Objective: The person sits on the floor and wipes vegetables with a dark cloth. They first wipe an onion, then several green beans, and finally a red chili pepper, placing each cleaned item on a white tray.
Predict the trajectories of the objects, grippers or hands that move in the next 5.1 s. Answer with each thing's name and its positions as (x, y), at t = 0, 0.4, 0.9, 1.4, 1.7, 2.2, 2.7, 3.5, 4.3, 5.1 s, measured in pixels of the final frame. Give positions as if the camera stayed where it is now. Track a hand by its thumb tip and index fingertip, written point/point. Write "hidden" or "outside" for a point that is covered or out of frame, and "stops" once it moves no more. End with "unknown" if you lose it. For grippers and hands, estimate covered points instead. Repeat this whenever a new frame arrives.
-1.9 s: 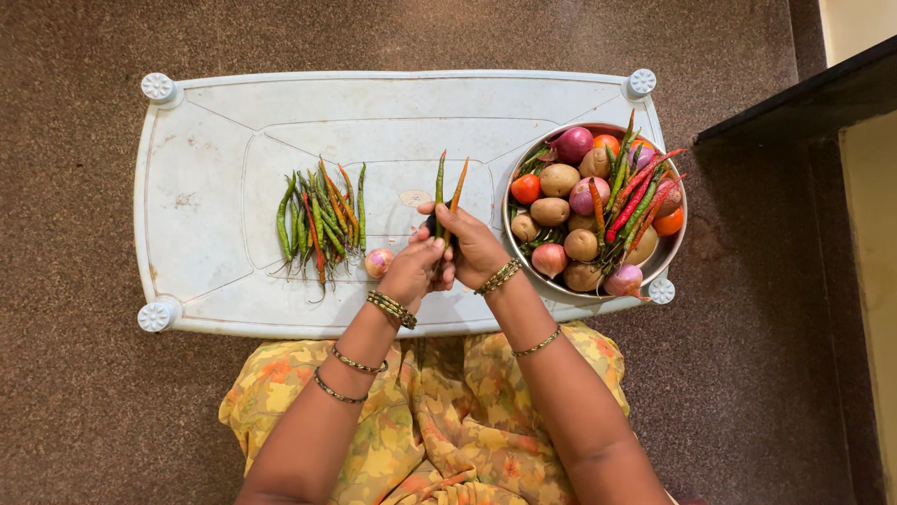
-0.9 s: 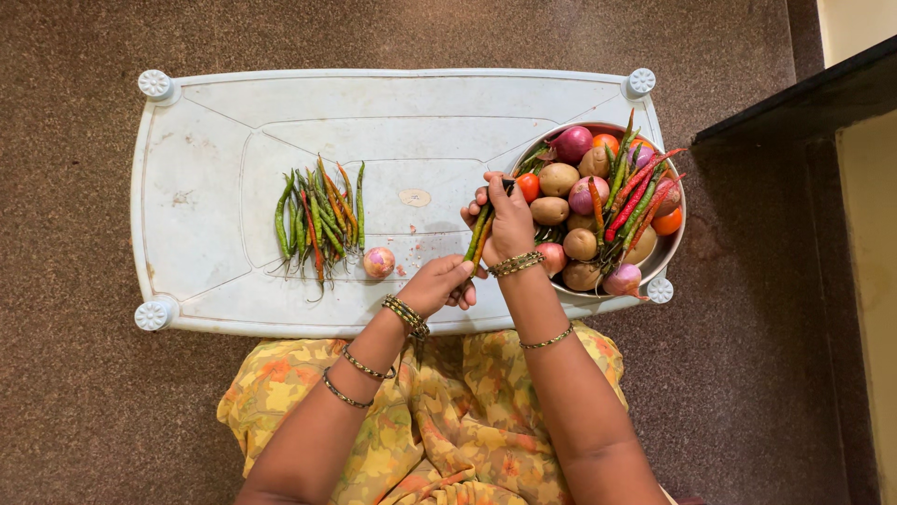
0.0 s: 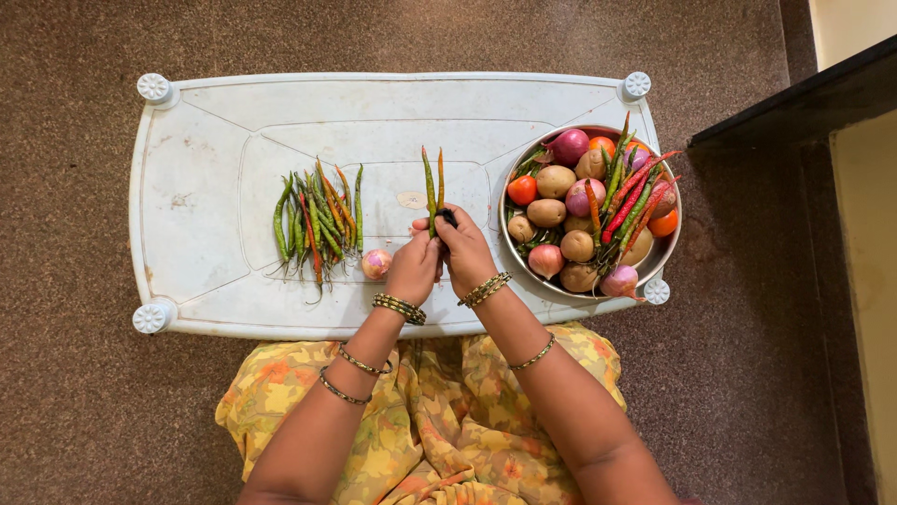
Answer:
pair of green and orange chilies: (435, 194) (430, 192) (431, 196) (454, 218) (450, 217) (452, 211) (436, 204) (475, 233) (458, 202) (483, 228)
small dark cloth: (446, 219) (443, 218) (442, 223) (467, 207) (463, 208) (481, 211) (447, 217) (494, 191) (451, 206) (508, 182)
left hand: (436, 238)/(438, 251) (432, 238)/(432, 248) (431, 242)/(429, 247) (455, 262)/(447, 269) (454, 258)/(445, 267) (448, 253)/(449, 265) (439, 244)/(439, 262) (463, 272)/(452, 281) (440, 241)/(444, 258) (461, 257)/(465, 277)
right hand: (440, 218)/(430, 211) (437, 217)/(426, 218) (434, 222)/(423, 224) (458, 201)/(455, 207) (453, 203)/(449, 208) (499, 185)/(482, 189) (433, 218)/(428, 215) (485, 183)/(475, 185) (454, 201)/(438, 200) (516, 172)/(502, 173)

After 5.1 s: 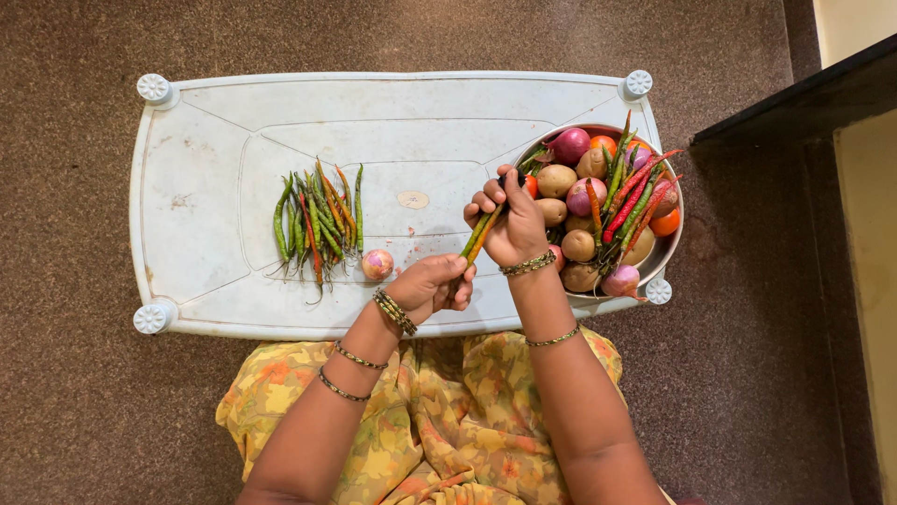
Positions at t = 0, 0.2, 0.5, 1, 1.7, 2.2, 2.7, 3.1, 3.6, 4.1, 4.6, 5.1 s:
pair of green and orange chilies: (484, 227) (482, 222) (434, 198) (438, 192) (438, 199) (436, 200) (460, 210) (481, 233) (444, 196) (450, 197) (459, 202) (468, 211)
small dark cloth: (509, 181) (503, 190) (448, 214) (435, 216) (437, 225) (440, 224) (462, 212) (496, 194) (444, 222) (436, 220) (455, 213) (466, 206)
left hand: (462, 256)/(466, 277) (462, 259)/(469, 277) (435, 236)/(445, 250) (435, 236)/(445, 251) (435, 250)/(431, 257) (438, 248)/(430, 257) (457, 256)/(446, 261) (470, 273)/(457, 276) (441, 239)/(442, 254) (440, 238)/(442, 256) (449, 245)/(447, 263) (455, 249)/(451, 270)
right hand: (517, 171)/(502, 172) (521, 174)/(493, 180) (465, 195)/(441, 204) (440, 214)/(432, 206) (434, 221)/(428, 217) (431, 224)/(427, 213) (452, 208)/(448, 200) (488, 185)/(481, 183) (462, 192)/(438, 210) (438, 212)/(433, 207) (453, 201)/(445, 203) (465, 193)/(458, 196)

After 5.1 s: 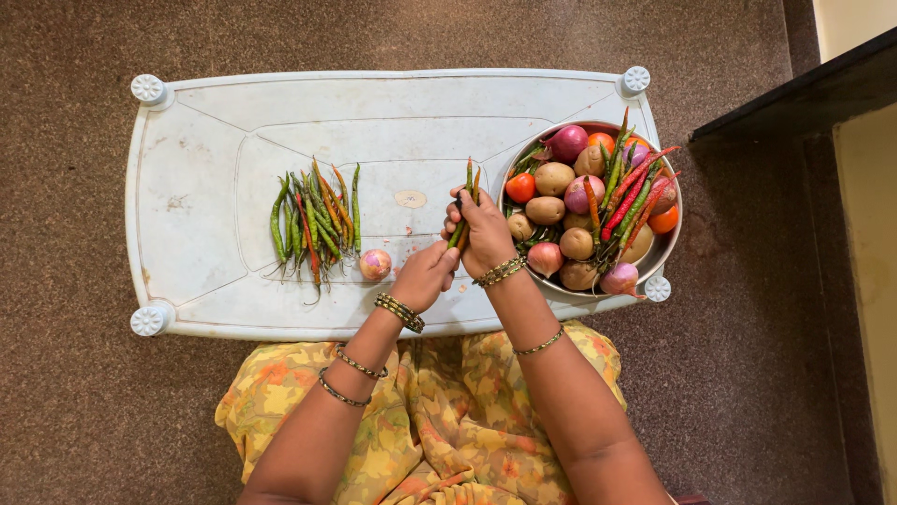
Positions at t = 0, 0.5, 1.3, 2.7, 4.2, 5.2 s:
pair of green and orange chilies: (465, 210) (472, 224) (483, 225) (434, 193) (476, 228) (455, 203)
small dark cloth: (464, 205) (478, 195) (501, 187) (433, 206) (484, 177) (446, 196)
left hand: (453, 248)/(449, 269) (458, 255)/(450, 275) (457, 262)/(448, 278) (432, 241)/(433, 247) (464, 264)/(451, 270) (433, 235)/(436, 248)
right hand: (463, 192)/(455, 195) (482, 182)/(472, 182) (509, 172)/(495, 172) (432, 217)/(425, 217) (479, 182)/(469, 184) (454, 195)/(436, 202)

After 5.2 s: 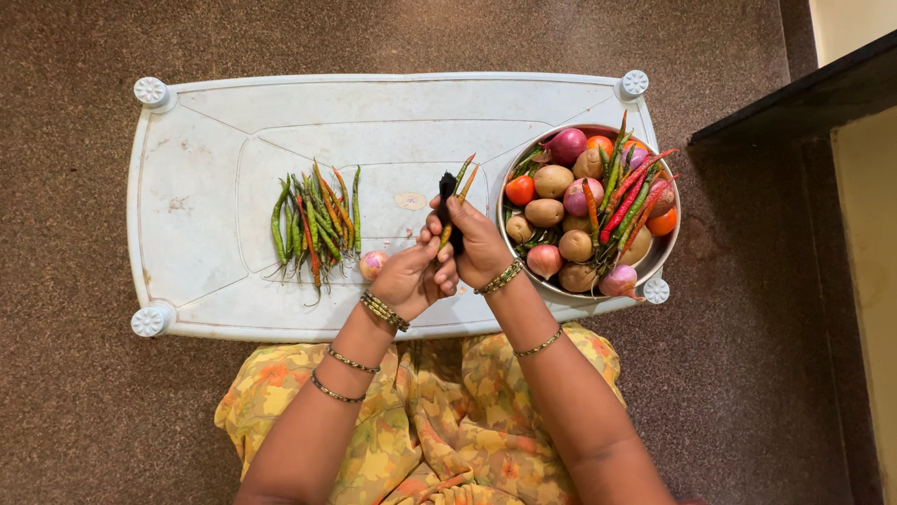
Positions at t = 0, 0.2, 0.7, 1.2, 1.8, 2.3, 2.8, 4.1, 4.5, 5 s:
pair of green and orange chilies: (455, 205) (457, 207) (465, 218) (473, 228) (485, 228) (429, 200) (431, 193) (459, 206) (476, 234) (448, 206)
small dark cloth: (447, 198) (450, 195) (461, 193) (479, 184) (505, 183) (425, 207) (426, 210) (455, 202) (472, 194) (492, 196)
left hand: (433, 237)/(437, 250) (441, 239)/(445, 259) (451, 246)/(454, 268) (459, 255)/(456, 276) (460, 268)/(454, 287) (426, 238)/(432, 251) (428, 242)/(429, 248) (459, 251)/(447, 259) (465, 269)/(451, 272) (439, 245)/(433, 259)
right hand: (455, 197)/(437, 204) (456, 196)/(441, 201) (464, 194)/(453, 199) (481, 188)/(472, 190) (516, 180)/(502, 184) (426, 218)/(411, 222) (426, 224)/(416, 224) (456, 203)/(451, 203) (478, 187)/(469, 191) (512, 180)/(491, 181)

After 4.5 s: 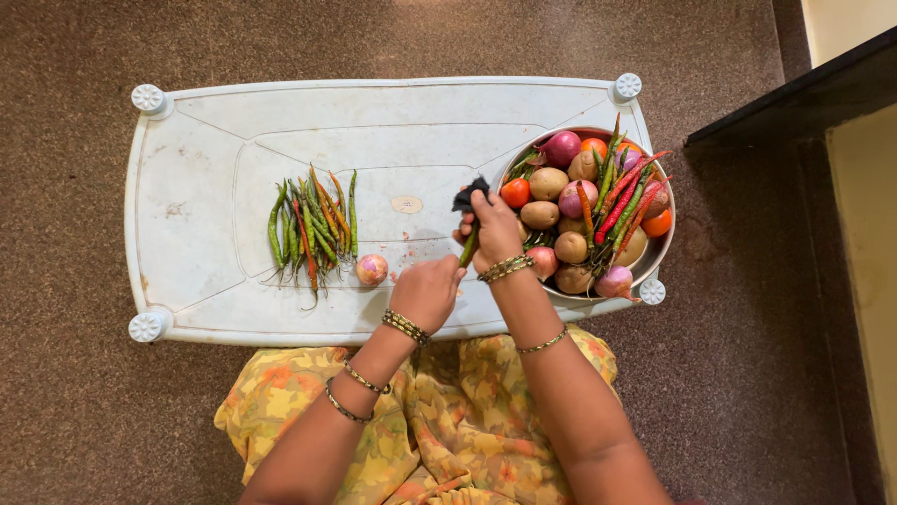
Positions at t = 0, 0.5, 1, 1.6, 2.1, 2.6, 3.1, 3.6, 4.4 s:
pair of green and orange chilies: (474, 236) (446, 208) (430, 195) (444, 199) (458, 206) (470, 221) (474, 229) (480, 230) (428, 194)
small dark cloth: (469, 196) (489, 198) (413, 211) (432, 203) (451, 194) (471, 184) (481, 180) (492, 175) (426, 211)
left hand: (463, 271)/(449, 274) (437, 247)/(432, 261) (423, 242)/(426, 245) (437, 246)/(431, 255) (450, 250)/(440, 259) (458, 259)/(444, 268) (460, 263)/(448, 269) (460, 267)/(446, 274) (429, 239)/(428, 245)
right hand: (476, 189)/(467, 193) (509, 181)/(488, 183) (426, 218)/(413, 220) (434, 213)/(430, 214) (454, 199)/(451, 205) (472, 188)/(469, 192) (483, 182)/(480, 190) (499, 176)/(493, 186) (434, 217)/(420, 215)

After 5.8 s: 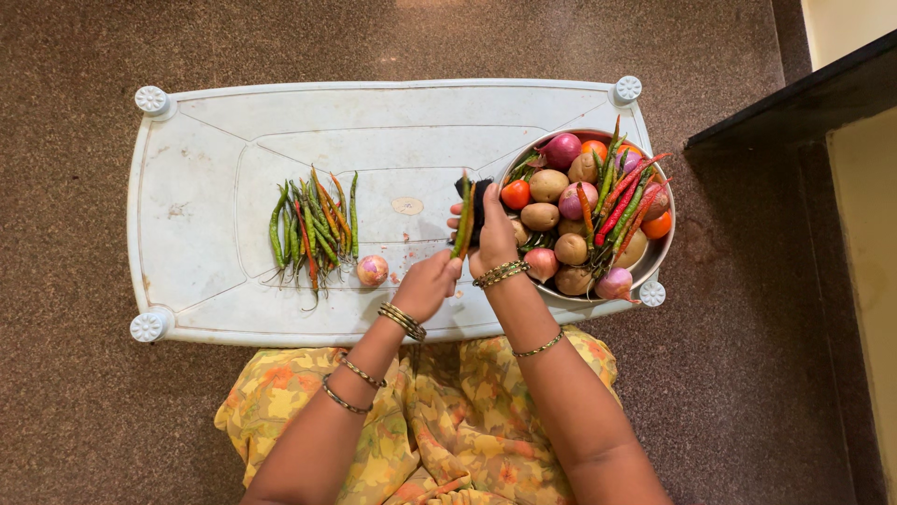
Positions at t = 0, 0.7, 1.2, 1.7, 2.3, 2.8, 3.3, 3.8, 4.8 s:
pair of green and orange chilies: (465, 217) (454, 204) (466, 220) (470, 229) (469, 218) (413, 204) (435, 202) (444, 210) (478, 224)
small dark cloth: (476, 203) (441, 212) (463, 199) (475, 192) (493, 199) (418, 214) (430, 216) (438, 212) (492, 203)
left hand: (458, 260)/(452, 274) (433, 241)/(435, 244) (447, 246)/(451, 266) (453, 256)/(452, 276) (448, 257)/(446, 277) (424, 238)/(430, 252) (432, 249)/(433, 254) (442, 251)/(441, 258) (460, 262)/(450, 275)
right hand: (495, 186)/(465, 193) (450, 200)/(441, 221) (474, 189)/(464, 201) (486, 185)/(477, 193) (515, 182)/(500, 178) (423, 224)/(418, 225) (430, 224)/(426, 216) (439, 217)/(434, 210) (506, 187)/(494, 179)

